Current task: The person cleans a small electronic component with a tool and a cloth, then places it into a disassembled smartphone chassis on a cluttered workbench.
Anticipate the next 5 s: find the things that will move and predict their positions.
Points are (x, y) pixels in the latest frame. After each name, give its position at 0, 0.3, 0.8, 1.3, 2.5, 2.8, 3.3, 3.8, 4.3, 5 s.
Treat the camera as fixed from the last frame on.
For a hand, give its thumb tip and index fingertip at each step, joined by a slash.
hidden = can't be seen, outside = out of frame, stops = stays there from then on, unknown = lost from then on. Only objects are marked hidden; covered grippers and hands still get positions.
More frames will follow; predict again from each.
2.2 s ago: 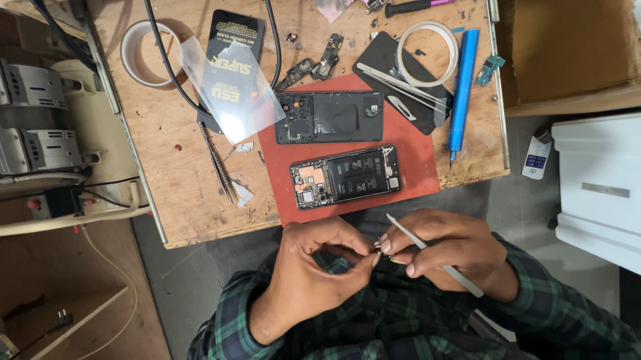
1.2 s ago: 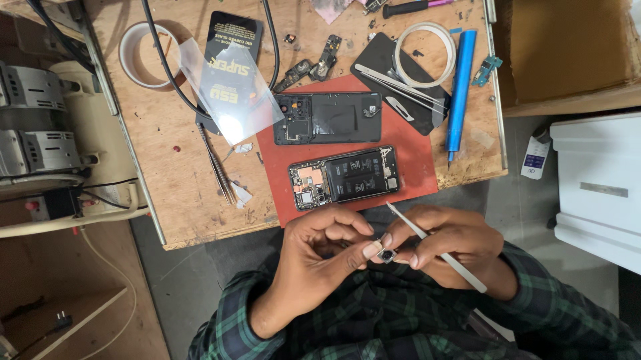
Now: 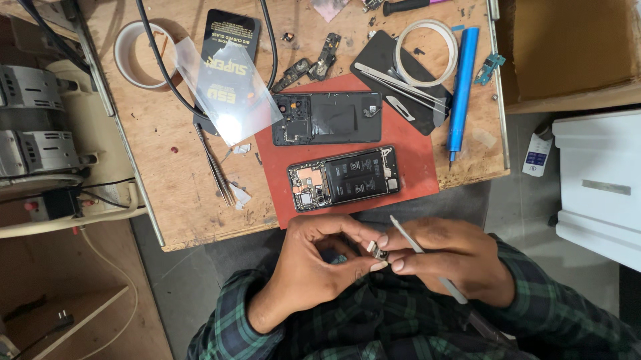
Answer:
small square camera module: (380, 254) (374, 253) (374, 258) (370, 255) (369, 253) (337, 238) (338, 256) (338, 271) (317, 271) (312, 250)
long silver metal tweezers: (428, 260) (455, 256) (431, 283) (438, 284) (435, 279) (437, 203) (431, 140) (444, 145) (413, 141) (404, 149)
left hand: (379, 265)/(377, 242) (377, 263)/(367, 244) (372, 271)/(363, 250) (369, 264)/(360, 248) (368, 263)/(356, 246) (339, 245)/(329, 229) (341, 175)/(336, 161) (344, 271)/(331, 269) (322, 275)/(314, 267) (317, 254)/(309, 248)
right hand: (392, 269)/(398, 258) (426, 278)/(416, 252) (413, 282)/(419, 279) (418, 289)/(425, 284) (417, 280)/(422, 281) (418, 202)/(418, 188) (422, 166)/(429, 126) (436, 151)/(444, 121) (420, 154)/(416, 137) (410, 152)/(404, 138)

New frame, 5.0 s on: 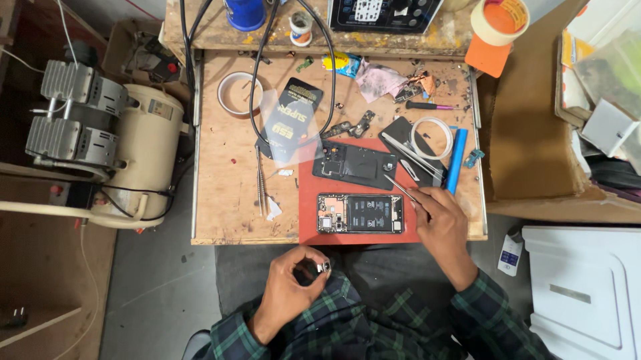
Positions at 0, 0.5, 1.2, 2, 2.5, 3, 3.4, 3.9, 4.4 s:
small square camera module: (324, 267) (325, 250) (338, 242) (327, 220) stops
left hand: (327, 272)/(322, 264) (325, 257)/(319, 246) (336, 248)/(330, 235) (303, 240)/(301, 228) (309, 228)/(309, 214) (316, 227)/(319, 215) stops
right hand: (415, 202)/(412, 189) (407, 208)/(405, 193) (348, 245)/(340, 233) (336, 217)/(322, 213) (337, 221)/(330, 214) (334, 232)/(332, 223) (340, 236)/(332, 225) (347, 239)/(337, 228) (341, 234)/(335, 225)

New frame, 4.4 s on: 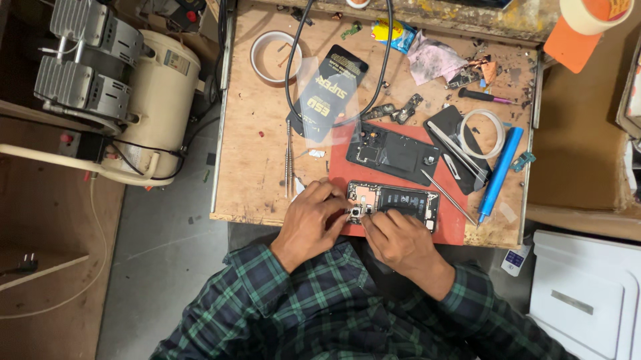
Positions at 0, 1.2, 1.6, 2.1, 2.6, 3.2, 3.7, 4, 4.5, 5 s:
left hand: (345, 220)/(350, 206) (346, 222)/(349, 206) (346, 221)/(352, 209) (350, 221)/(351, 210) (350, 225)/(350, 218) stops

